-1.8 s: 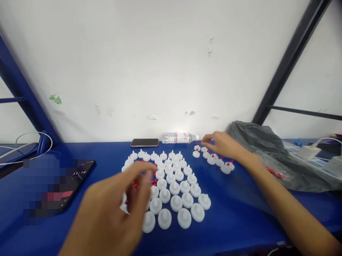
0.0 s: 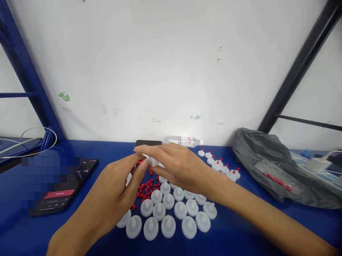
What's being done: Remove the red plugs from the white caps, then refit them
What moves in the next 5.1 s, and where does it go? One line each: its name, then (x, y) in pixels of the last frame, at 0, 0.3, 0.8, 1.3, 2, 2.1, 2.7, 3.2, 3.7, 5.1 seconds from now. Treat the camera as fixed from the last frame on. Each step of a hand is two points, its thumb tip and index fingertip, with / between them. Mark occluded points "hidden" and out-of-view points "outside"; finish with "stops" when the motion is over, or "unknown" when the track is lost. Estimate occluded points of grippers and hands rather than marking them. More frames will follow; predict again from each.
white cap: (153, 161) (152, 158) (155, 158) (189, 120) (181, 153) hidden hidden hidden hidden hidden
white cap: (201, 153) (201, 153) (201, 153) (201, 153) (199, 152) (199, 151) (198, 151) (168, 161) (154, 156) (188, 126)
red plug: (203, 149) (203, 149) (203, 149) (203, 149) (199, 148) (198, 148) (196, 147) (160, 162) hidden hidden
left hand: (149, 165)/(144, 179) (145, 161)/(137, 184) (148, 163)/(143, 176) (154, 172)/(146, 189) (143, 168)/(142, 177) (143, 168)/(142, 176) (147, 167)/(141, 180) (164, 169)/(162, 167) (150, 154)/(148, 159) (144, 167)/(139, 177)
right hand: (152, 165)/(137, 152) (150, 163)/(143, 151) (155, 155)/(143, 149) (186, 123)/(183, 118) (180, 152)/(180, 147) (181, 150)/(182, 146) (193, 146)/(194, 143) (165, 159)/(137, 144) (151, 167)/(143, 146) (188, 125)/(184, 123)

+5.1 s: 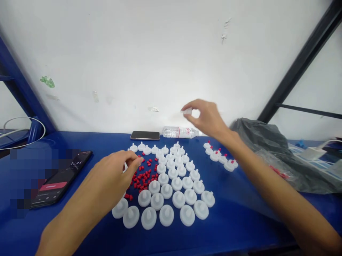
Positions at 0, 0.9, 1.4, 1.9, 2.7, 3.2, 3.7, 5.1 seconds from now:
white cap: (188, 112) (174, 144) hidden hidden hidden hidden hidden hidden
white cap: (207, 146) (207, 146) (207, 146) (203, 131) (173, 164) (195, 136) (185, 149) hidden
white cap: (209, 151) (209, 151) (209, 151) (209, 151) (209, 151) hidden hidden (187, 144)
red plug: (211, 147) (211, 147) (211, 147) (211, 147) (211, 147) hidden hidden (184, 145)
right hand: (187, 113)/(183, 112) (168, 143)/(169, 139) (204, 135)/(206, 131) (201, 130)/(202, 128) (169, 168)/(166, 154) (191, 137)/(192, 136) (185, 147)/(185, 142) (182, 147)/(185, 142)

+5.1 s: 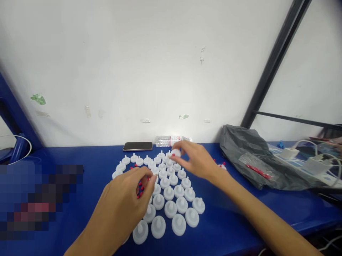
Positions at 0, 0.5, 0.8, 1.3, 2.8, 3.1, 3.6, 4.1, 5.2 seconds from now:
white cap: (176, 154) (167, 182) (166, 177) (164, 176) hidden hidden hidden hidden hidden
white cap: (205, 164) (205, 164) (205, 164) (205, 164) (205, 164) (198, 161) (196, 163) (181, 155) (204, 135)
red plug: (206, 159) (206, 159) (206, 159) (206, 159) (206, 159) (199, 156) (197, 157) (176, 152) hidden
left hand: (155, 177)/(151, 184) (158, 179)/(152, 196) (160, 182)/(159, 193) (154, 178)/(152, 190) (139, 181)/(142, 183) (141, 181)/(143, 186) (143, 181)/(143, 188) (146, 179)/(148, 180) (141, 175)/(142, 185)
right hand: (172, 156)/(174, 152) (158, 191)/(162, 177) (160, 187)/(161, 175) (159, 190)/(157, 173) (197, 151)/(201, 151) (198, 160)/(198, 158) (193, 168)/(193, 159) (180, 158)/(175, 148) (199, 136)/(197, 134)

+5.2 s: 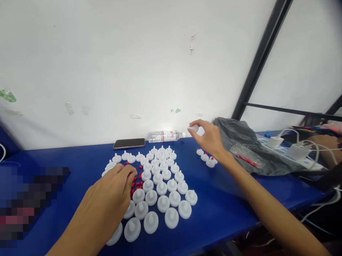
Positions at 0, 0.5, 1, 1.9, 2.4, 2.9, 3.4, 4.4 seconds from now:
white cap: (194, 129) (179, 161) (176, 162) hidden hidden hidden hidden hidden
white cap: (200, 152) (200, 152) (200, 152) (161, 177) (162, 175) (158, 170) (189, 157) (183, 168)
white cap: (205, 157) (205, 157) (205, 157) (205, 157) (205, 157) hidden hidden (193, 151)
red plug: (206, 153) (206, 153) (206, 153) (206, 153) (206, 153) hidden hidden (195, 147)
left hand: (130, 174)/(132, 183) (133, 175)/(139, 174) (139, 173)/(142, 174) (149, 178)/(147, 178) (152, 181)/(149, 188) (152, 183)/(147, 208) (122, 179)/(133, 173) (133, 173)/(135, 175)
right hand: (190, 129)/(189, 128) (177, 161)/(179, 159) (197, 149)/(200, 146) (154, 193)/(151, 170) (153, 191)/(152, 169) (168, 164)/(162, 161) (186, 158)/(188, 156) (196, 150)/(196, 150)

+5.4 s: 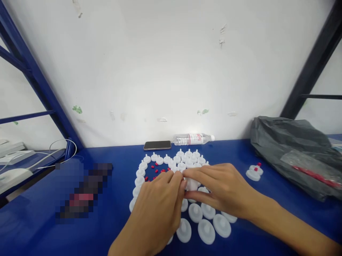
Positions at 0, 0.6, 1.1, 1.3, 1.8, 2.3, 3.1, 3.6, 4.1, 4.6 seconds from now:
white cap: (191, 183) (235, 130) (232, 187) (225, 187) stops
white cap: (253, 175) (253, 175) (253, 176) (253, 176) (254, 177) (244, 172) (207, 197) (283, 151) (250, 174) (243, 196)
red plug: (256, 169) (256, 169) (256, 170) (256, 170) (256, 171) (237, 171) hidden hidden hidden hidden
left hand: (179, 182)/(181, 196) (160, 169)/(158, 187) (158, 171)/(161, 171) (159, 172)/(161, 173) (160, 174)/(163, 180) (175, 182)/(177, 190) (194, 193)/(197, 210) (136, 161)/(131, 185) (162, 173)/(165, 173) (164, 175)/(165, 179)
right hand: (187, 194)/(185, 177) (229, 133)/(227, 126) (227, 186)/(228, 182) (226, 185)/(225, 181) (256, 177)/(257, 176) (233, 174)/(235, 173) (200, 210)/(193, 187) (266, 156)/(262, 140) (244, 181)/(240, 170) (243, 202)/(241, 194)

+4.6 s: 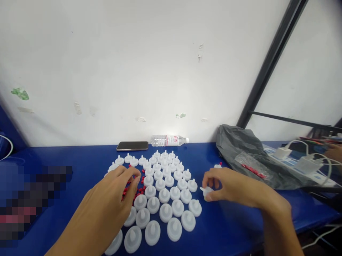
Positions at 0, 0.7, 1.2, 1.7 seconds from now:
white cap: (207, 192) (200, 197) stops
white cap: (218, 166) (218, 166) (210, 165) (178, 201)
red plug: (221, 164) (221, 164) (211, 160) hidden
left hand: (137, 178)/(137, 182) (139, 179)/(140, 188) (146, 182)/(147, 186) (168, 201)/(173, 207)
right hand: (207, 197)/(206, 191) (223, 166)/(223, 162) (208, 163)/(213, 166) (174, 217)/(169, 193)

